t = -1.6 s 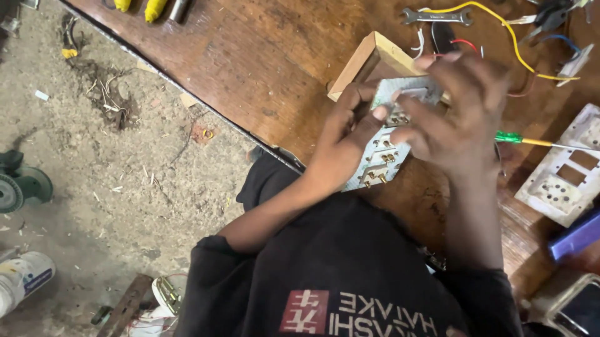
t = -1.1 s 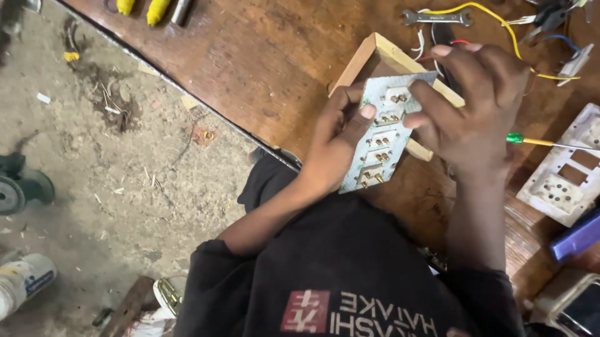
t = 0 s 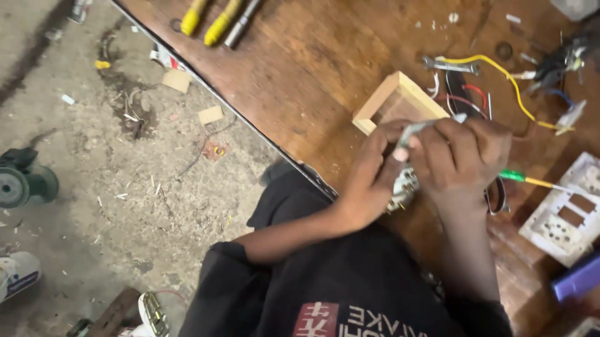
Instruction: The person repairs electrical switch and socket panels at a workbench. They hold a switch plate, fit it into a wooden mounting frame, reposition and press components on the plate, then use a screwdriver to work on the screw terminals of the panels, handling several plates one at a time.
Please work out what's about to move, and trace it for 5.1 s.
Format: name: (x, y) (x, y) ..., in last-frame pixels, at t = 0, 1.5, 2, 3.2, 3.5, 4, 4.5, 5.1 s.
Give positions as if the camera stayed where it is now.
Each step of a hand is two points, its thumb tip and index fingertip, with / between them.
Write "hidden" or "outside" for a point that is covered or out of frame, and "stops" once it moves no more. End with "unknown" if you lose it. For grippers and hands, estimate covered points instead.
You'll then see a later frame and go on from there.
white switch and socket plate: (407, 168) (426, 216) (450, 235) (472, 161) (528, 165) (502, 142) (512, 137) (541, 201)
left hand: (404, 151)/(407, 132) (415, 184)/(428, 169) (433, 193)/(445, 175) (475, 152)/(488, 112) (446, 128)/(484, 40) (439, 179)/(456, 133) (449, 191)/(467, 126) (442, 196)/(469, 162)
right hand: (410, 135)/(422, 132) (439, 184)/(450, 174) (478, 217)/(479, 201) (445, 200)/(457, 175) (490, 208)/(501, 189) (478, 209)/(497, 179) (472, 200)/(517, 206) (500, 212)/(527, 195)

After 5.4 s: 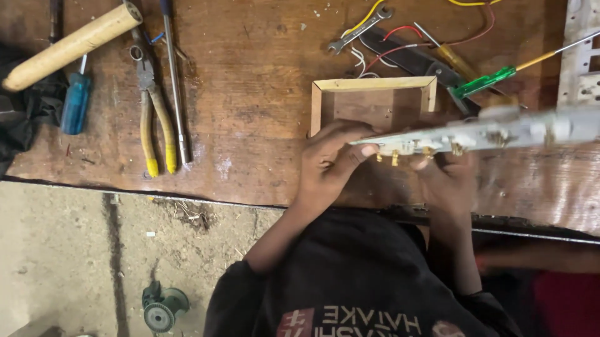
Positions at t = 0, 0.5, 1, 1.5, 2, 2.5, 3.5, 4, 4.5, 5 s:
white switch and socket plate: (473, 134) (479, 179) (479, 190) (438, 90) (440, 82) (430, 85) (433, 84) (476, 88) (508, 60) (512, 92)
left hand: (371, 147)/(371, 136) (384, 171)/(392, 139) (382, 166)/(396, 148) (373, 133)/(363, 120) (359, 129)/(345, 123) (368, 131)/(355, 114) (384, 134)/(384, 123) (403, 103)/(413, 105) (418, 101)/(429, 85) (409, 112)/(410, 94)
right hand: (419, 155)/(432, 130) (433, 159)/(428, 152) (448, 177)/(439, 156) (409, 128)/(445, 96) (408, 140)/(445, 125) (391, 122)/(395, 120) (398, 128)/(405, 118) (422, 110)/(432, 108) (432, 89)/(463, 79) (475, 88)/(485, 71)

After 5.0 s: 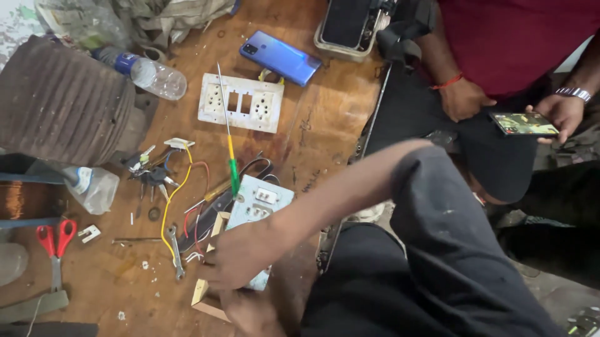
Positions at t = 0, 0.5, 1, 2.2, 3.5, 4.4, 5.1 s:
white switch and socket plate: (253, 225) (262, 280) outside outside outside outside outside
left hand: (251, 289)/(239, 283) (255, 308)/(213, 297) outside outside/(237, 335) outside outside/(236, 332) outside/(235, 334)
right hand: (227, 274)/(216, 269) (213, 306)/(207, 304) outside outside outside (222, 335)/outside outside

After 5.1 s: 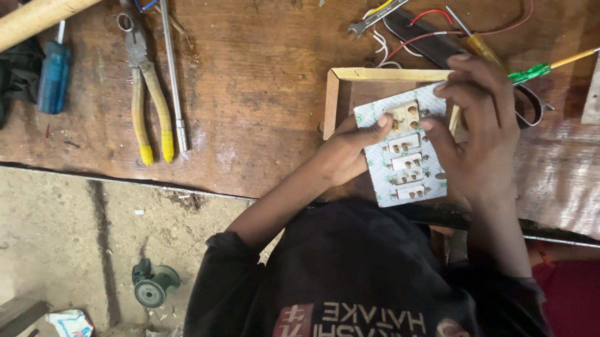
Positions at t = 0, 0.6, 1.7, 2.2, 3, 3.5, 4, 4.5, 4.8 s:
white switch and socket plate: (405, 147) (423, 142) (387, 135) (395, 138) (392, 154) (389, 156) (395, 150) (394, 147) (390, 147)
long green-handled screwdriver with yellow sleeve: (577, 57) (577, 57) (577, 57) outside (492, 118) (478, 121) (501, 103) outside outside
left hand: (383, 122)/(403, 112) (396, 148)/(362, 83) (381, 131)/(382, 99) (372, 122)/(379, 101) (385, 144)/(400, 117) (396, 139)/(399, 124) (397, 138)/(396, 117) (388, 134)/(387, 120) (389, 131)/(388, 117)
right hand: (427, 112)/(440, 91) (444, 123)/(472, 99) (441, 132)/(450, 105) (551, 91)/(544, 79) (437, 115)/(449, 82) (416, 125)/(420, 102) (447, 111)/(449, 85) (513, 286)/(497, 280) (512, 287)/(496, 283)

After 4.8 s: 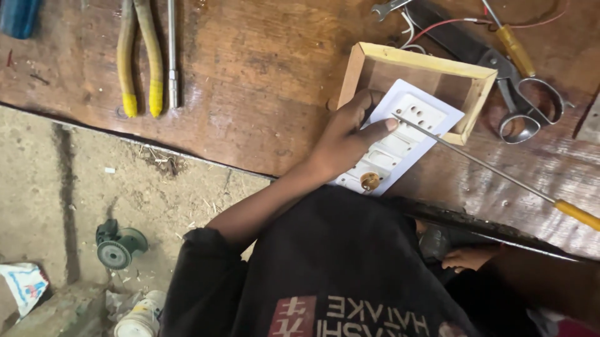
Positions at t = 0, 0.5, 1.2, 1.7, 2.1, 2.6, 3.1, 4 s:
long green-handled screwdriver with yellow sleeve: (567, 208) (578, 209) (581, 217) (588, 211) (593, 205) (592, 209) (556, 231) (566, 191)
left hand: (397, 123)/(396, 108) (395, 122)/(394, 107) (396, 120)/(396, 101) (397, 118)/(398, 96) (398, 116)/(398, 92) (398, 115)/(398, 94) (395, 114)/(393, 87) (397, 117)/(391, 99)
right hand: (456, 276)/(443, 271) (456, 274)/(445, 269) (456, 273)/(446, 269) (456, 272)/(444, 266) (456, 273)/(445, 266) (457, 271)/(445, 266) (454, 274)/(446, 269) (558, 286)/(541, 277)

